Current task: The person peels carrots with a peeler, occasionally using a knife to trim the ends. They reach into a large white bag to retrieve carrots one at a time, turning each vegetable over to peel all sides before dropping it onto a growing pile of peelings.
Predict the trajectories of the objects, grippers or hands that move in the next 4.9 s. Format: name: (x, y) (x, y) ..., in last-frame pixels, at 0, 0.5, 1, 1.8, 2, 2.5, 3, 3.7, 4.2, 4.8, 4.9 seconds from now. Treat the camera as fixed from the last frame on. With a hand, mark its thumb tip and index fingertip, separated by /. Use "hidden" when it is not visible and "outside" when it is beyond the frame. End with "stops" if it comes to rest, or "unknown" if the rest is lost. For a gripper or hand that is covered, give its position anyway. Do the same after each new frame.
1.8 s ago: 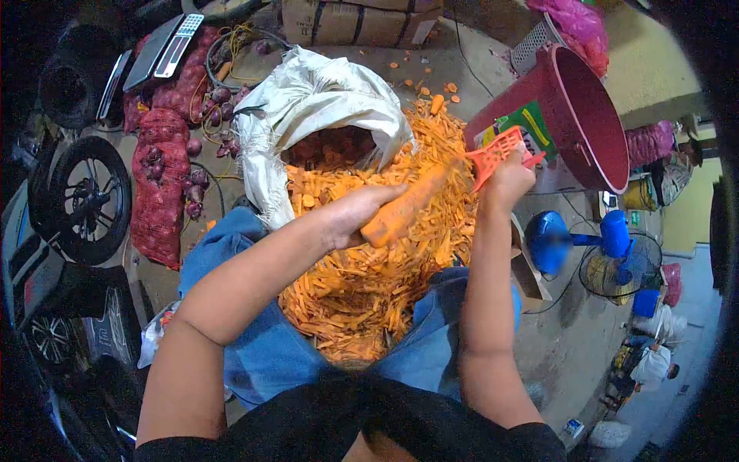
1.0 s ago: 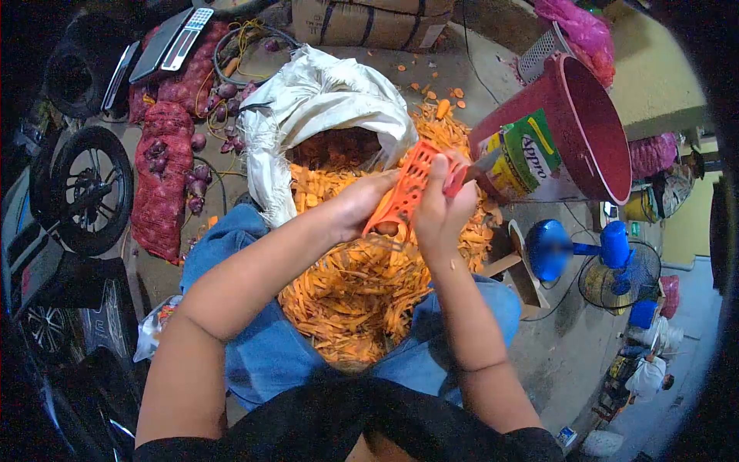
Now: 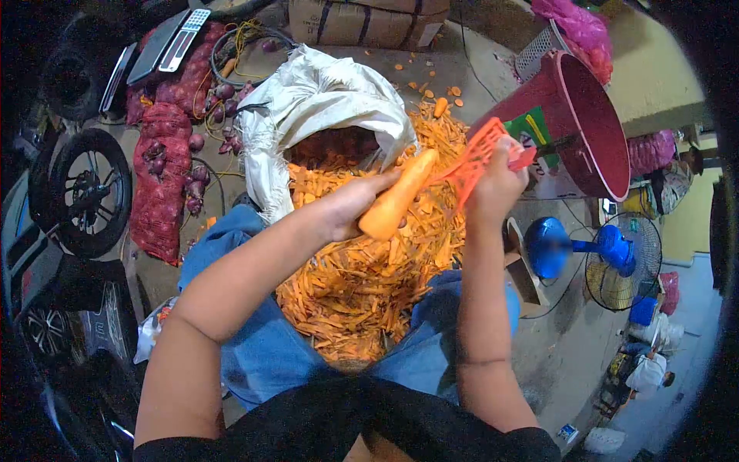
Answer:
long thick carrot: (397, 198) (409, 214) (409, 218) (409, 214) (398, 212) (395, 210) (383, 153) (391, 149) (376, 149) (376, 149) (378, 143)
orange plastic peeler: (475, 159) (497, 160) (484, 158) (488, 154) (515, 162) (442, 163) (453, 163) (398, 224) (399, 209) (406, 199) (406, 198)
red-handled knife: (530, 156) (540, 162) (531, 153) (531, 154) (557, 169) (496, 149) (488, 140) (447, 143) (422, 146) (426, 155) (417, 157)
left hand: (395, 173)/(413, 188) (405, 190)/(418, 212) (412, 195)/(425, 216) (406, 192)/(422, 211) (395, 192)/(410, 210) (393, 184)/(409, 207) (389, 175)/(374, 160) (402, 175)/(396, 146) (385, 153)/(380, 127) (373, 176)/(378, 155) (375, 169)/(380, 147)
right hand: (503, 140)/(495, 142) (526, 148)/(517, 151) (514, 141)/(507, 144) (513, 140)/(505, 146) (534, 153)/(525, 149) (477, 138)/(472, 142) (472, 135)/(471, 138) (386, 188)/(388, 188) (396, 161)/(388, 155) (411, 153)/(410, 158) (407, 162)/(414, 166)

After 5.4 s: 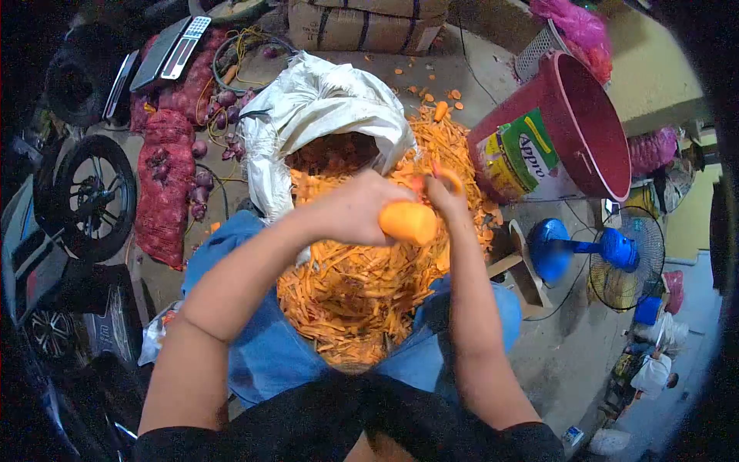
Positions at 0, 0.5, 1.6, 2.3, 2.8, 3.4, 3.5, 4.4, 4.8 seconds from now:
long thick carrot: (405, 221) (354, 211) hidden hidden hidden hidden hidden hidden hidden
orange plastic peeler: (417, 185) (439, 176) (570, 201) (478, 164) (472, 158) (483, 167) (483, 169) (404, 198) (453, 163)
red-handled knife: (436, 171) (468, 149) (607, 201) (509, 134) (499, 129) (515, 142) (517, 145) (453, 160) (500, 151)
tapered carrot: hidden hidden hidden hidden hidden (358, 171) (357, 168) (394, 226) (387, 214)
left hand: (393, 236)/(413, 214) (341, 211)/(347, 203) (375, 173)/(365, 167) (372, 152)/(367, 151) (371, 147)/(366, 150) (356, 143)/(363, 150) (354, 145)/(363, 151) (387, 186)/(411, 198) (388, 187)/(408, 202)
right hand: (422, 180)/(420, 182) (451, 151)/(454, 153) (593, 185)/(582, 178) (488, 135)/(485, 139) (482, 133)/(479, 137) (498, 140)/(492, 145) (500, 143)/(495, 150) (434, 157)/(419, 171) (477, 139)/(462, 151)

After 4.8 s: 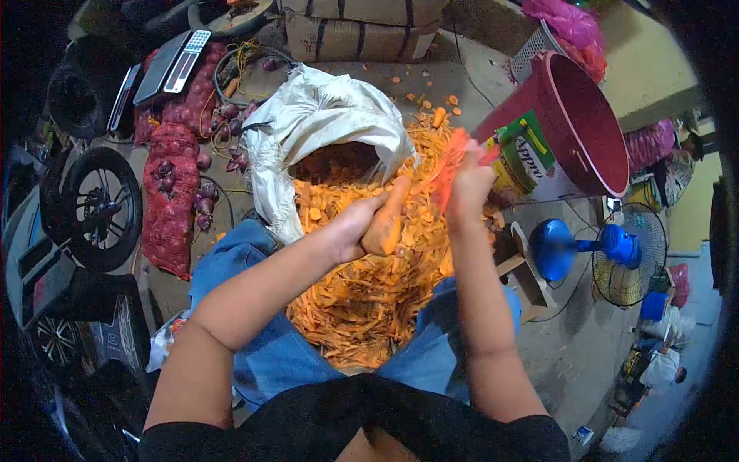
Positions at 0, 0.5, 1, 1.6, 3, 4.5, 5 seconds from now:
orange plastic peeler: (448, 167) (476, 168) (484, 164) (441, 181) (462, 167) (411, 197) (404, 201)
red-handled knife: (493, 154) (523, 158) (528, 160) (494, 155) (498, 157) (452, 162) (446, 164)
tapered carrot: (387, 219) (395, 229) (399, 232) (395, 231) (405, 242) (398, 241) (397, 241)
left hand: (387, 193)/(406, 207) (395, 202)/(415, 215) (404, 206)/(420, 222) (398, 203)/(418, 215) (411, 218)/(423, 236) (406, 204)/(420, 218) (403, 200)/(421, 217)
right hand: (470, 144)/(456, 156) (500, 151)/(486, 157) (507, 152)/(495, 161) (474, 145)/(462, 154) (488, 145)/(481, 155) (439, 153)/(435, 163) (433, 153)/(429, 159)

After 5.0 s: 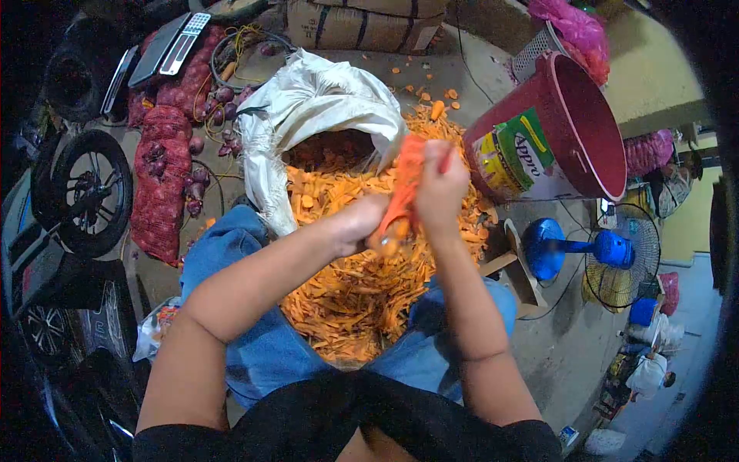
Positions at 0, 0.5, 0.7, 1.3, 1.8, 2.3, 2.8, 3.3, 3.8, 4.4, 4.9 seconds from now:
orange plastic peeler: (403, 191) (396, 195) (485, 158) (487, 160) (487, 158) (467, 157) (408, 191) (396, 191) (393, 193) (390, 191) (409, 180)
red-handled knife: (448, 155) (447, 161) (526, 157) (535, 155) (529, 155) (509, 148) (460, 155) (444, 155) (441, 156) (434, 156) (464, 144)
tapered carrot: (393, 232) (388, 231) (404, 243) (400, 230) (409, 246) (406, 236) (391, 230) (389, 224) (385, 226) (382, 222) (384, 210)
left hand: (401, 190)/(419, 209) (400, 185)/(418, 203) (414, 208)/(425, 232) (406, 200)/(419, 221) (420, 219)/(429, 231) (412, 208)/(424, 222) (401, 194)/(416, 215) (399, 182)/(416, 198) (392, 184)/(409, 195) (381, 178)/(404, 192) (382, 180)/(405, 193)
right hand: (436, 143)/(430, 149) (429, 149)/(421, 161) (512, 141)/(500, 144) (513, 140)/(500, 144) (512, 140)/(502, 149) (499, 133)/(486, 142) (442, 144)/(433, 152) (428, 146)/(422, 159) (425, 150)/(417, 157) (418, 149)/(416, 155) (442, 136)/(433, 150)

